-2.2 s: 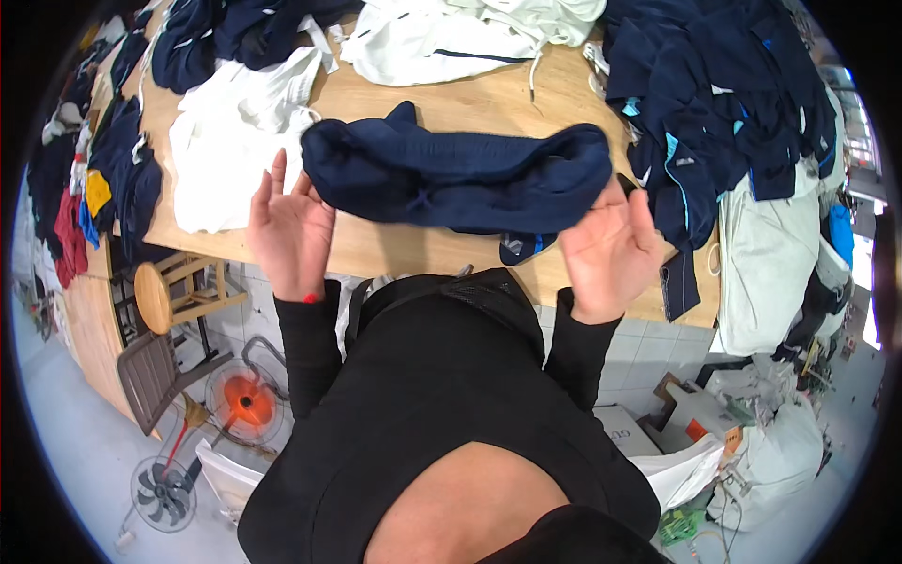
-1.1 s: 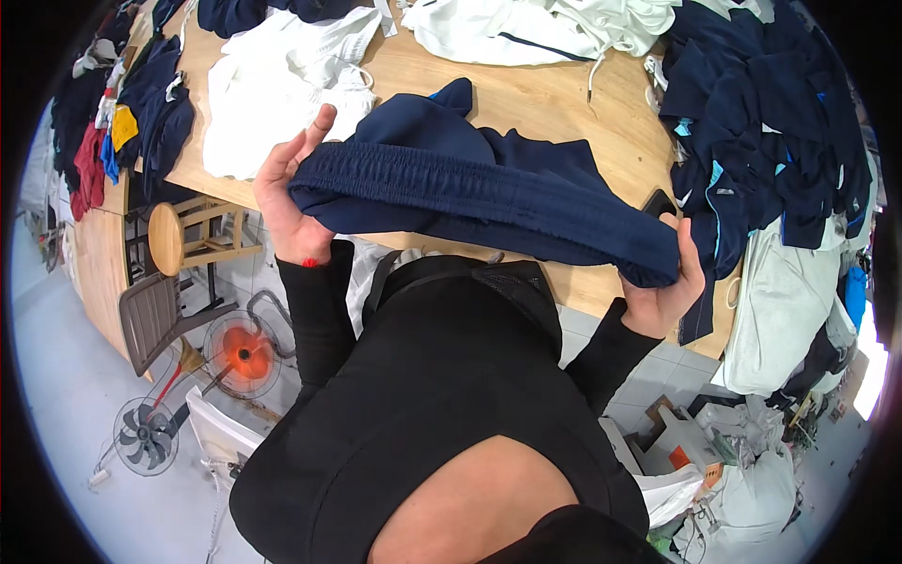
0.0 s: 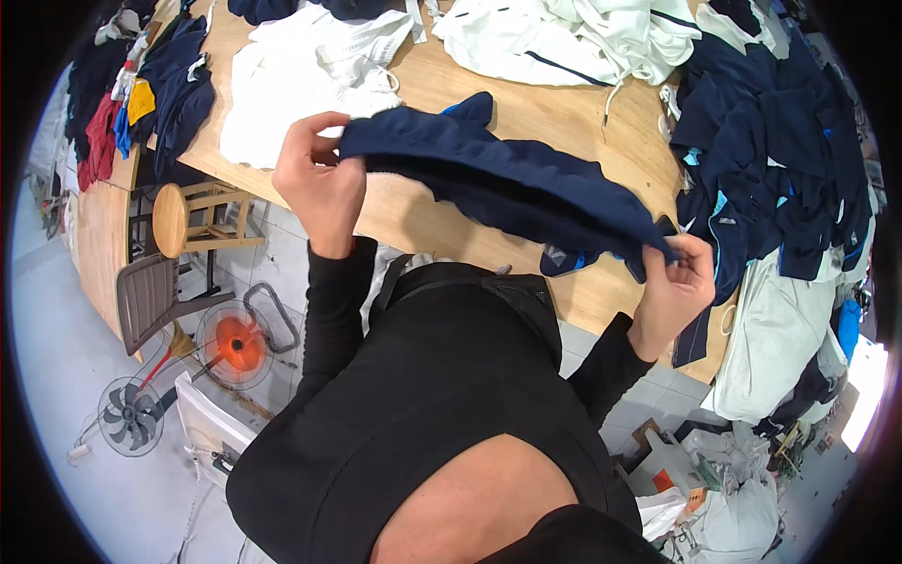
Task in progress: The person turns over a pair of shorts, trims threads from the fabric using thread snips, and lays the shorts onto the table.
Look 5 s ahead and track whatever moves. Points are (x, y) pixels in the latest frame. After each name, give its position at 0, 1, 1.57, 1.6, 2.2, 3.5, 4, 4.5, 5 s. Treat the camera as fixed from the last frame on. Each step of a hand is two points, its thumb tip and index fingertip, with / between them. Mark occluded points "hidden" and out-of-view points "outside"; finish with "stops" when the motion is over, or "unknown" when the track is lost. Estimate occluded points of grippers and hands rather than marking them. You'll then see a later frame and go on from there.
navy shorts with blue stripe: (500, 183) (495, 146) (525, 149) (537, 149) (549, 198) (572, 224) (497, 162) (488, 161) (467, 164)
left hand: (371, 150)/(353, 117) (417, 154)/(393, 129) (523, 235)/(524, 206) (526, 237)/(529, 207) (464, 226)/(447, 201) (498, 221)/(478, 193) (492, 147)/(482, 127) (441, 142)/(470, 136) (410, 207)/(445, 126)
right hand: (648, 243)/(672, 239) (649, 210)/(662, 210) (540, 215)/(562, 199) (539, 220)/(558, 204) (639, 216)/(620, 211) (690, 242)/(679, 219) (620, 221)/(621, 215) (582, 220)/(600, 201) (535, 216)/(555, 173)

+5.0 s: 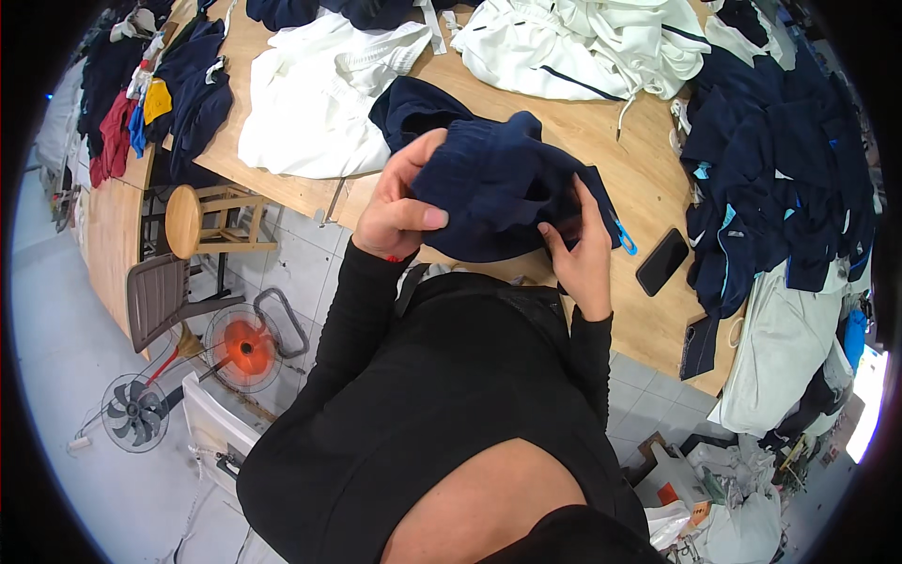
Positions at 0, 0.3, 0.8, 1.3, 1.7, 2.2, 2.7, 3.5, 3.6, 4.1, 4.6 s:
navy shorts with blue stripe: (486, 176) (458, 148) (465, 145) (465, 145) (465, 145) (464, 141) (448, 126) (459, 134) (463, 130) stops
left hand: (432, 217)/(467, 139) (335, 116)/(318, 92) (445, 187)/(450, 173) (510, 240)/(508, 234) (534, 222)/(558, 253) (533, 208)/(554, 236) (515, 175)/(507, 133) (522, 209)/(510, 151) (525, 215)/(515, 155) (533, 223)/(510, 147) (536, 223)/(505, 132)
right hand: (548, 229)/(569, 187) (597, 226)/(607, 207) (607, 243)/(629, 221) (589, 207)/(594, 170) (575, 188)/(575, 183) (556, 204)/(542, 185) (572, 216)/(574, 193) (560, 236)/(574, 226) (560, 220)/(567, 209) (555, 231)/(567, 232) (539, 232)/(546, 229)

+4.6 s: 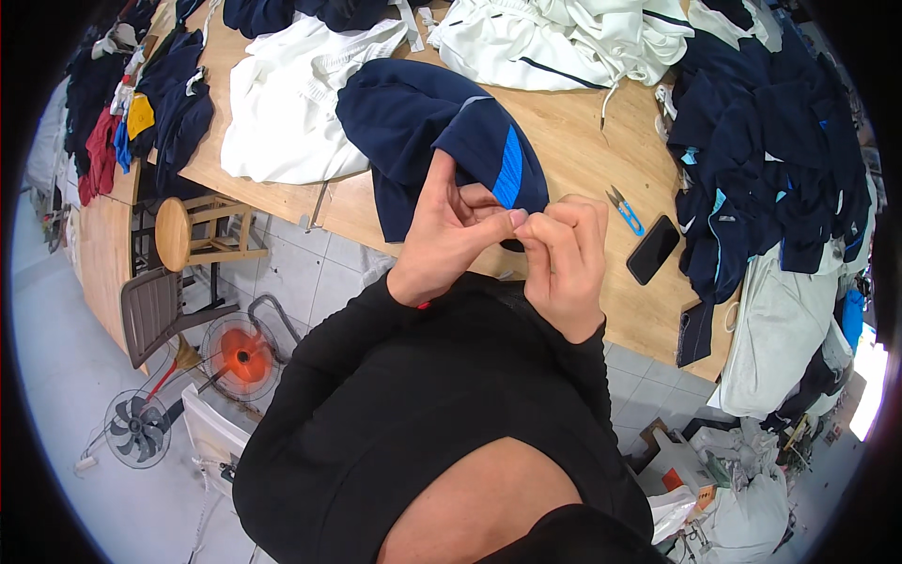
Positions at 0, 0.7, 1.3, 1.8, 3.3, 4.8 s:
blue thread snips: (626, 213) (619, 209) (621, 210) (560, 235) (557, 232) (549, 243)
left hand: (518, 219)/(482, 128) (524, 224)/(476, 124) (513, 224)/(470, 133) (510, 228)/(469, 142) (512, 240)/(480, 141) (512, 236)/(476, 148)
right hand: (522, 227)/(529, 224) (620, 226)/(632, 211) (624, 221)/(624, 209) (542, 229)/(555, 204) (531, 227)/(554, 210) (525, 238)/(547, 224)

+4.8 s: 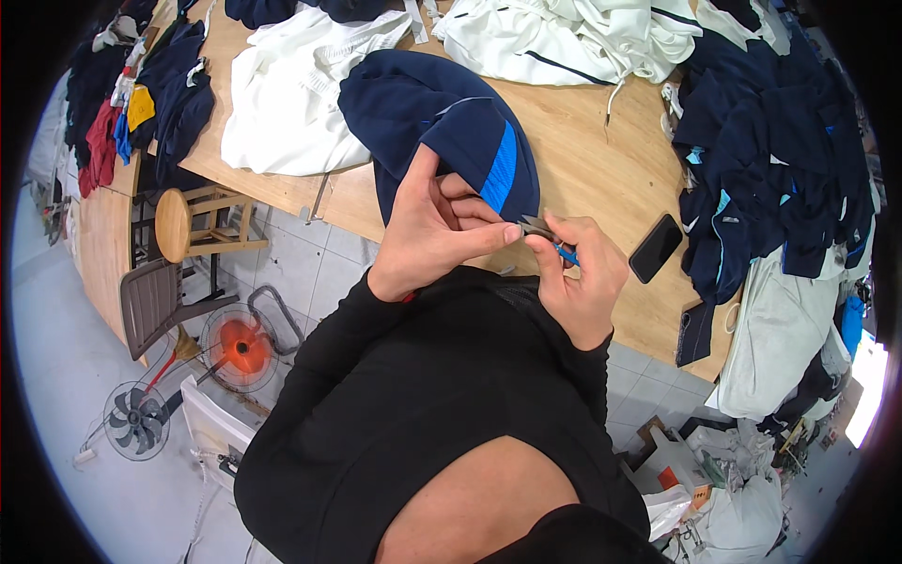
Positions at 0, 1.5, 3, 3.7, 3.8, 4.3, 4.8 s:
navy shorts with blue stripe: (440, 127) (440, 131) (494, 145) (433, 116) (428, 112) (432, 120) (439, 120)
blue thread snips: (552, 241) (627, 216) hidden (634, 249) (602, 249) (582, 259) (576, 242)
left hand: (515, 233)/(480, 142) (512, 196)/(526, 185) (485, 180)/(491, 173) (496, 202)/(495, 160) (495, 197)/(491, 149) (502, 197)/(504, 162) (506, 199)/(511, 169)
right hand: (528, 235)/(551, 222) (602, 196)/(592, 183) (715, 473)/(715, 481) (610, 218)/(594, 200) (569, 213)/(569, 190) (539, 228)/(552, 226) (538, 200)/(550, 194)

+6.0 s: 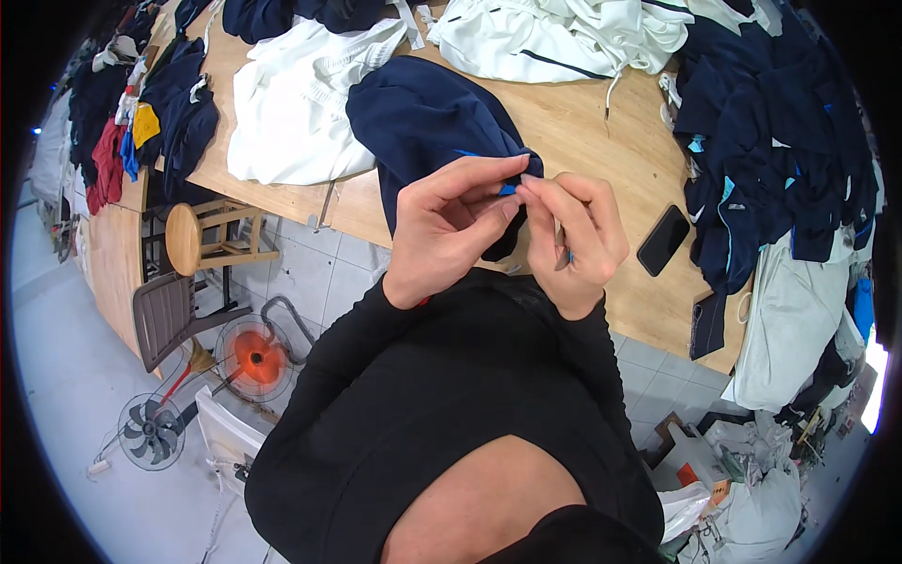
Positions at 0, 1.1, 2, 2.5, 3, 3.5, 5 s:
blue thread snips: (565, 254) (563, 241) (533, 282) (562, 216) (539, 213) (537, 210) (557, 208)
left hand: (510, 206)/(520, 160) (498, 199)/(495, 182) (499, 201)/(497, 188) (460, 181)/(461, 175) (487, 211)/(478, 192) stops
right hand: (529, 193)/(538, 178) (534, 182)/(533, 157) (498, 254)/(508, 248) (516, 209)/(561, 175) (509, 206)/(544, 187) (511, 201)/(544, 181) (521, 192)/(554, 183)

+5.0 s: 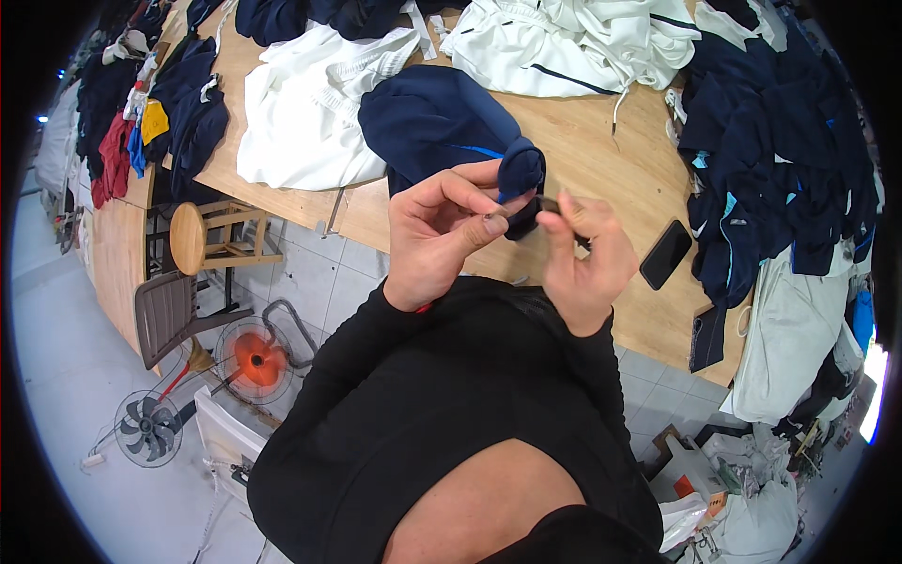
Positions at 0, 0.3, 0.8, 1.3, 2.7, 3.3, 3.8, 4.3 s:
navy shorts with blue stripe: (444, 127) (444, 126) (456, 128) (487, 179) (476, 164) (465, 135) (479, 158) (484, 167)
blue thread snips: (567, 223) (580, 242) (625, 217) (619, 201) (607, 229) (614, 234) (619, 223) (621, 252)
left hand: (502, 224)/(496, 207) (521, 218)/(519, 204) (482, 186)/(485, 158) (446, 166)/(449, 137) (503, 228)/(495, 248) (354, 147)/(375, 119) (410, 164)/(400, 123) (432, 175)/(433, 160)
right hand: (533, 207)/(565, 199) (520, 220)/(540, 199) (590, 189)/(601, 176) (593, 194)/(587, 186) (625, 196)/(616, 192) (631, 202)/(621, 195) (619, 205)/(607, 198) (649, 209)/(639, 214)

